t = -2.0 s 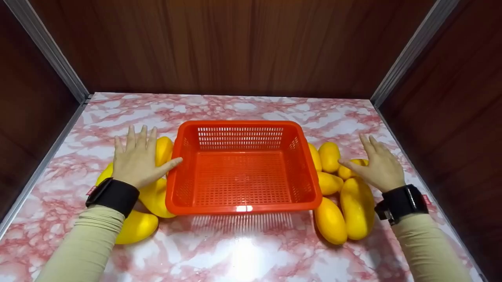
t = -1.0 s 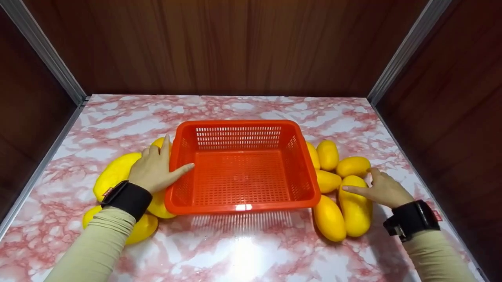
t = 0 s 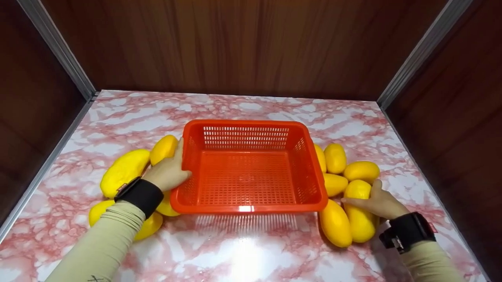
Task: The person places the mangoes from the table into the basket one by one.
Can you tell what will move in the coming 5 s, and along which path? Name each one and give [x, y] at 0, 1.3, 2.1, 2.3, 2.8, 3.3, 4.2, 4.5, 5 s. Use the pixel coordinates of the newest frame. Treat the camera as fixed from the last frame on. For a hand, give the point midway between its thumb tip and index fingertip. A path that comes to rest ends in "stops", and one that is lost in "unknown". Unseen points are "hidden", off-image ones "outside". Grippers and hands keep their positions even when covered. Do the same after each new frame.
large long yellow mango: [360, 211] [366, 208] [370, 181] [368, 175] [363, 165] [347, 156] [320, 141] [307, 138] [287, 138]
right hand: [365, 188] [365, 184] [374, 163] [372, 159] [368, 149] [352, 143] [324, 126] [311, 122] [290, 122]

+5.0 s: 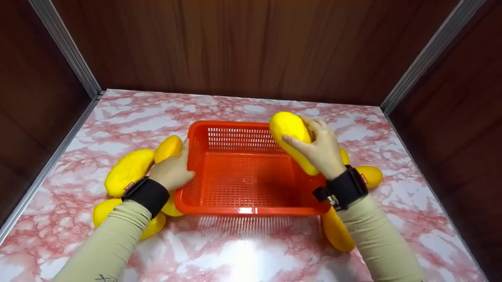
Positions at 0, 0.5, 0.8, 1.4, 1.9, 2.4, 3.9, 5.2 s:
large long yellow mango: [292, 139] [274, 144] [269, 147] [261, 148] [250, 150] [243, 158] [246, 164] [253, 167]
right hand: [295, 124] [277, 131] [271, 134] [262, 137] [252, 139] [243, 147] [248, 154] [256, 140]

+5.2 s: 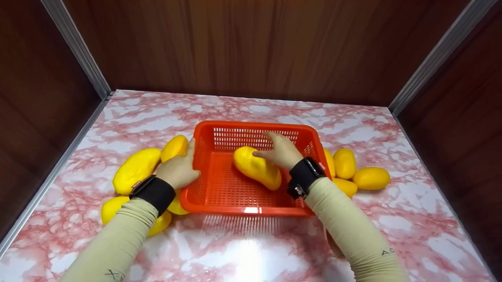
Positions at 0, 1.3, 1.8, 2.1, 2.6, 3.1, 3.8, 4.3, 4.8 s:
right hand: [262, 140] [335, 123] [350, 135] [360, 145] [370, 157] [374, 160] [368, 166] stops

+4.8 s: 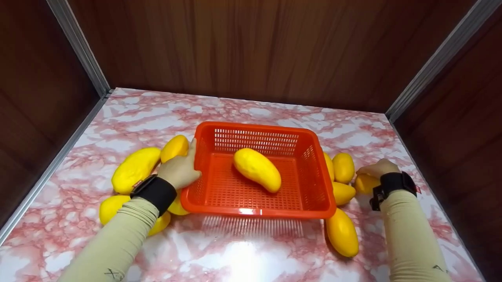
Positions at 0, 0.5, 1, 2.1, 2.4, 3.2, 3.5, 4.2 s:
small orange-yellow mango: [367, 183] [374, 162] [370, 148] [346, 131] [336, 129] [305, 137] [297, 145] [287, 153]
right hand: [369, 168] [380, 152] [375, 137] [353, 116] [344, 113] [312, 121] [304, 128] [288, 139]

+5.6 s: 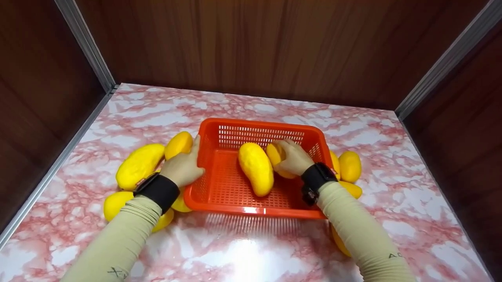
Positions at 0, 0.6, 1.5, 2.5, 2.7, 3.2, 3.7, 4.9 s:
right hand: [278, 153] [278, 154] [277, 153] [304, 125] [316, 120] [343, 124] [357, 142] [353, 156]

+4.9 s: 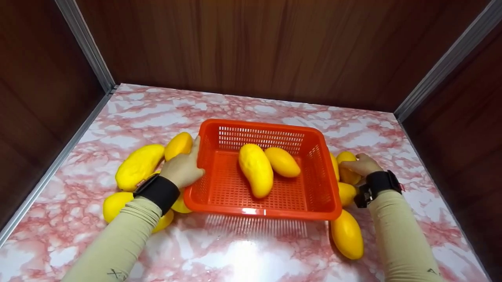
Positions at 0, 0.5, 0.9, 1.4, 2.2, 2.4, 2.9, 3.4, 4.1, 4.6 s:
small oval yellow mango: [348, 168] [352, 165] [354, 150] [347, 133] [314, 127] [305, 132] [286, 145] [278, 154] [276, 157] [275, 160]
right hand: [352, 157] [356, 155] [359, 139] [354, 122] [320, 116] [311, 120] [291, 134] [282, 144] [278, 147] [277, 149]

